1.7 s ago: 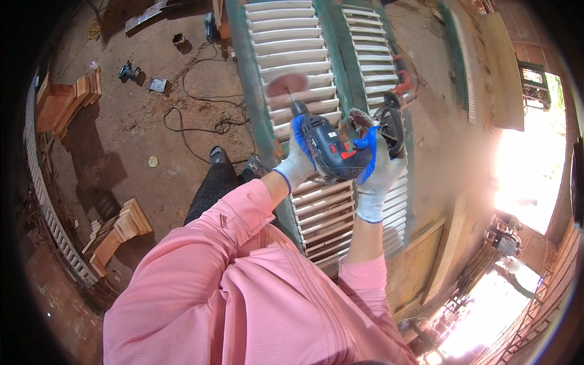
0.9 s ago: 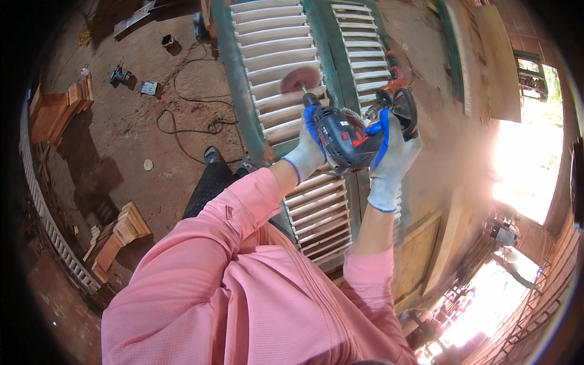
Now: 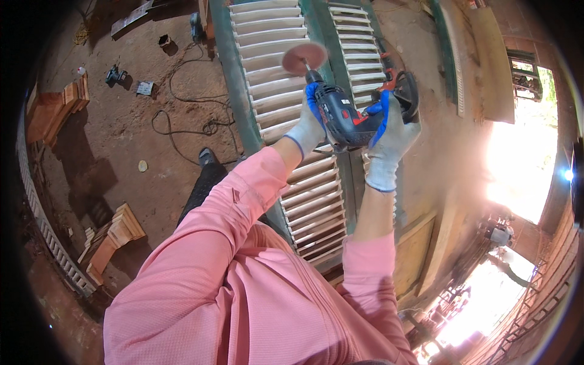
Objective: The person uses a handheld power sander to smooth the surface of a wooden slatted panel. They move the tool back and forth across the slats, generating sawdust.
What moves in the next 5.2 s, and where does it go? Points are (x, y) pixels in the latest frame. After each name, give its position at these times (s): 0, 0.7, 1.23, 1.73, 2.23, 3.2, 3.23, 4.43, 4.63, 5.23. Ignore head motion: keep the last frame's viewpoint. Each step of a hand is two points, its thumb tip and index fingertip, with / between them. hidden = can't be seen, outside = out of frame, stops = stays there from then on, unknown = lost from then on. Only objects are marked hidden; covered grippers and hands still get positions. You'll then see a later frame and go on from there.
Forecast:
dark blue drill with sanding disc: (339, 117) (322, 116) (317, 123) (343, 124) (330, 161) (308, 183) (309, 184) (299, 184) (299, 185) (248, 179)
red drill with flap sanding wheel: (389, 78) (389, 78) (389, 78) (389, 78) (389, 78) (389, 78) (389, 78) (389, 78) (389, 78) (388, 101)
left hand: (313, 85)/(336, 88) (293, 88)/(319, 89) (290, 91)/(313, 94) (317, 90)/(342, 95) (310, 123)/(329, 130) (281, 143)/(312, 154) (283, 143)/(312, 154) (276, 145)/(302, 154) (278, 144)/(303, 155) (224, 142)/(247, 146)
right hand: (387, 95)/(391, 90) (369, 79)/(370, 78) (364, 83)/(365, 82) (394, 107)/(395, 103) (381, 159)/(383, 154) (366, 190)/(371, 178) (366, 190)/(371, 178) (354, 198)/(355, 190) (349, 200)/(356, 187) (373, 106)/(381, 107)

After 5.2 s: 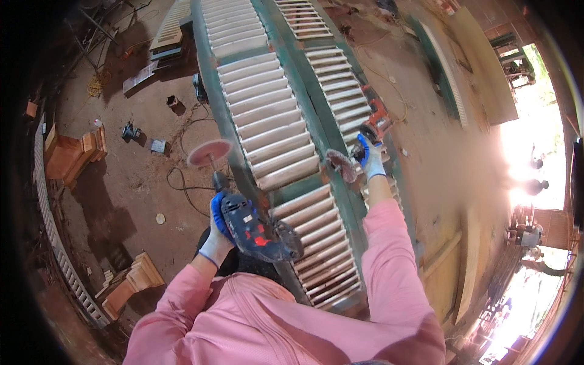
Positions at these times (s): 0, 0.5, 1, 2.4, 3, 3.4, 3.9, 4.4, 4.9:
dark blue drill with sanding disc: (245, 224) (231, 224) (232, 223) (169, 232) (230, 263) (308, 293) (303, 226) (298, 222) (306, 226)
red drill with flap sanding wheel: (370, 130) (363, 83) (296, 107) stops
left hand: (220, 192)/(241, 194) (202, 200)/(226, 197) (201, 200)/(224, 197) (152, 203)/(173, 208) (213, 223)/(237, 234) (306, 249)/(314, 256) (302, 186)/(314, 199) (288, 186)/(304, 196) (294, 186)/(313, 197)
right hand: (363, 139)/(373, 139) (342, 86)/(338, 90) (332, 76)/(338, 72) (192, 244)/(205, 218) (262, 330)/(268, 306) (342, 325)/(336, 319) (340, 253)/(335, 254) (340, 244)/(336, 245) (348, 242)/(342, 241)

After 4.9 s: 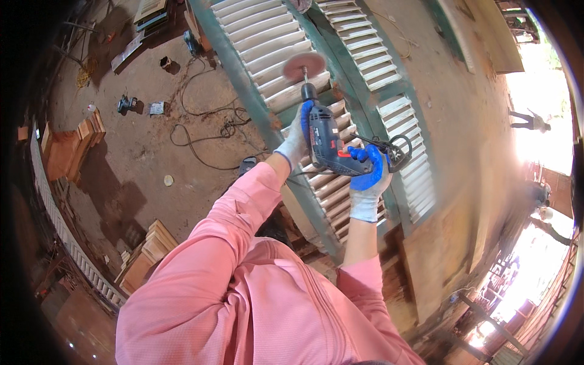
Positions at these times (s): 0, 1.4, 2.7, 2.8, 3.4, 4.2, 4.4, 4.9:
dark blue drill with sanding disc: (325, 138) (317, 143) (319, 141) (318, 142) (334, 131) (313, 151) (310, 155) (314, 158)
left hand: (307, 98)/(328, 110) (297, 115)/(320, 116) (303, 115)/(324, 116) (301, 116)/(322, 117) (317, 101)/(338, 106) (296, 120)/(318, 123) (291, 123)/(314, 126) (290, 125)/(315, 130)
right hand: (373, 150)/(367, 149) (348, 168)/(346, 162) (354, 167)/(351, 161) (353, 168)/(350, 161) (372, 157)/(372, 148) (359, 176)/(358, 167) (357, 182)/(357, 170) (363, 177)/(368, 163)

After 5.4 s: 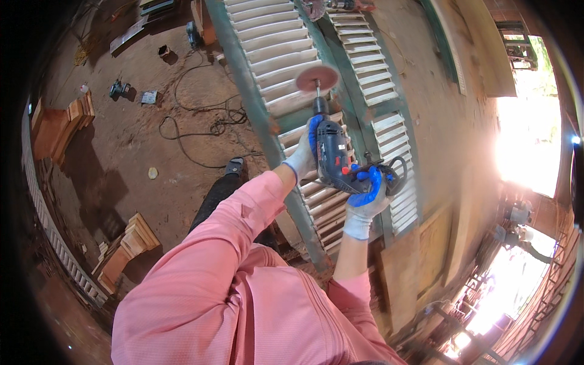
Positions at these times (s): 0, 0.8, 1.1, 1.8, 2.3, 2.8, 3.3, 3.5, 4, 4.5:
dark blue drill with sanding disc: (332, 151) (333, 159) (331, 162) (323, 170) (320, 174) (333, 162) (330, 164) (323, 167) (322, 166) (316, 172)
left hand: (318, 115)/(340, 125) (319, 124)/(341, 131) (313, 129)/(333, 136) (304, 138)/(325, 147) (301, 140)/(322, 150) (320, 125)/(342, 135) (317, 128)/(334, 138) (310, 131)/(328, 140) (312, 129)/(325, 137) (302, 135)/(317, 143)
right hand: (375, 171)/(382, 162) (372, 177)/(377, 171) (370, 180)/(373, 174) (366, 188)/(370, 181) (369, 186)/(367, 184) (379, 181)/(379, 176) (379, 187)/(370, 182) (371, 189)/(368, 183) (372, 189)/(362, 185) (369, 187)/(360, 186)

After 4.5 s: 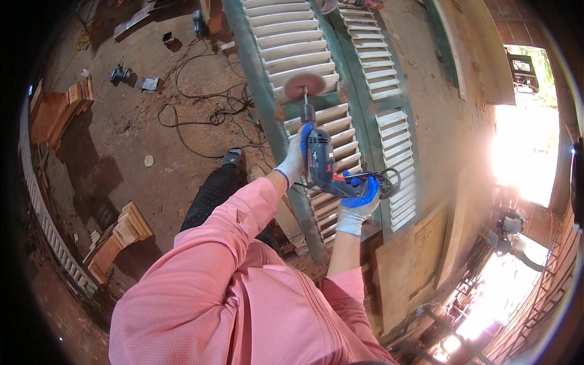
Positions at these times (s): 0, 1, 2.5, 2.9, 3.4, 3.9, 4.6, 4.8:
dark blue drill with sanding disc: (320, 161) (338, 156) (342, 153) (328, 156) (335, 174) (359, 166) (331, 184) (332, 187)
left hand: (308, 124)/(323, 132) (318, 122)/(339, 133) (322, 122)/(340, 127) (309, 125)/(330, 134) (320, 136)/(340, 147) (347, 128)/(359, 138) (309, 148)/(333, 157) (308, 151)/(333, 160)
right hand: (374, 178)/(364, 176) (390, 168)/(388, 164) (395, 159)/(391, 155) (384, 173)/(381, 167) (390, 192)/(387, 185) (404, 183)/(400, 181) (387, 196)/(388, 190) (386, 200)/(387, 193)

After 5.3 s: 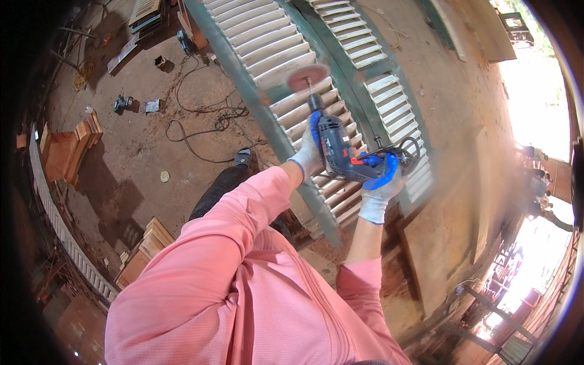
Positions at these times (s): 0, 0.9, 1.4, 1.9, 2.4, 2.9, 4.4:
dark blue drill with sanding disc: (336, 146) (333, 154) (321, 165) (322, 170) (342, 151) (352, 149) (333, 164)
left hand: (315, 112)/(339, 122) (314, 120)/(336, 129) (301, 134)/(323, 141) (299, 137)/(321, 144) (325, 117)/(346, 128) (330, 119)/(354, 127) (308, 135)/(331, 136)
right hand: (389, 155)/(389, 150) (387, 164)/(390, 158) (377, 174)/(380, 165) (381, 179)/(379, 172) (395, 163)/(392, 159) (399, 162)/(399, 154) (383, 167)/(379, 157)

